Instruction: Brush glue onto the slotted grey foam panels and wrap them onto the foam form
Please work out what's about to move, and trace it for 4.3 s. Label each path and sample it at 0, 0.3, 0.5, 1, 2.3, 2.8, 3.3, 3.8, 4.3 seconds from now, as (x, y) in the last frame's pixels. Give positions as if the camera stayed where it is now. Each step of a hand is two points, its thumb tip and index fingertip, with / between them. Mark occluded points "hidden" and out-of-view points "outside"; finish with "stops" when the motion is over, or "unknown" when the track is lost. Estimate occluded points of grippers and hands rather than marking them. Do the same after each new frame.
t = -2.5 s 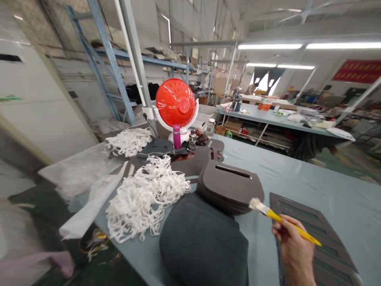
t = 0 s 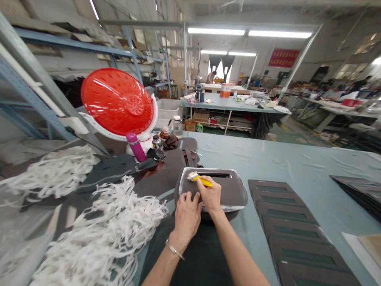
yellow-handled glue brush: (200, 180) (244, 181) (201, 175) (259, 187) outside outside outside outside outside
slotted grey foam panel: (221, 189) (221, 189) (221, 189) (214, 190) outside outside outside outside outside
left hand: (200, 203)/(200, 194) (200, 202)/(200, 193) (200, 202)/(200, 193) (211, 193)/(212, 192) (257, 284)/(257, 264) outside outside outside outside
right hand: (204, 180)/(203, 180) (238, 178)/(237, 178) (205, 173)/(203, 173) (255, 184)/(254, 182) outside outside outside outside outside

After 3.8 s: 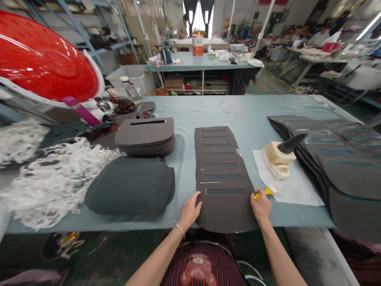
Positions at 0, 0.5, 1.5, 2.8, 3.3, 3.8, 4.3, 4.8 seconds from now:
yellow-handled glue brush: (265, 192) (264, 192) (236, 186) hidden hidden (278, 278) (293, 274) (296, 272)
dark green fabric piece: (130, 188) (130, 188) (130, 188) (148, 185) (138, 187) (154, 179) (181, 190) (207, 203)
left hand: (200, 203)/(201, 193) (200, 202)/(200, 193) (202, 203)/(208, 189) (101, 183)/(97, 183) (103, 175)/(97, 168) (149, 168)/(145, 153) (197, 181)/(190, 161) (251, 210)/(239, 178)
right hand: (254, 194)/(257, 193) (254, 194)/(256, 194) (225, 191)/(228, 189) unknown

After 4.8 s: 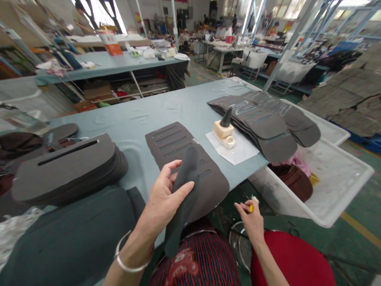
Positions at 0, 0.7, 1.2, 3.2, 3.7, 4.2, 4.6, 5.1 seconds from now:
yellow-handled glue brush: (253, 204) (231, 179) (227, 173) hidden hidden outside outside (81, 128)
dark green fabric piece: (183, 199) (198, 195) (198, 195) hidden hidden hidden hidden hidden
left hand: (194, 182)/(183, 162) (185, 184)/(174, 173) (178, 209)/(172, 200) unknown
right hand: (239, 204)/(246, 205) (222, 182)/(227, 180) (221, 181)/(221, 181) unknown

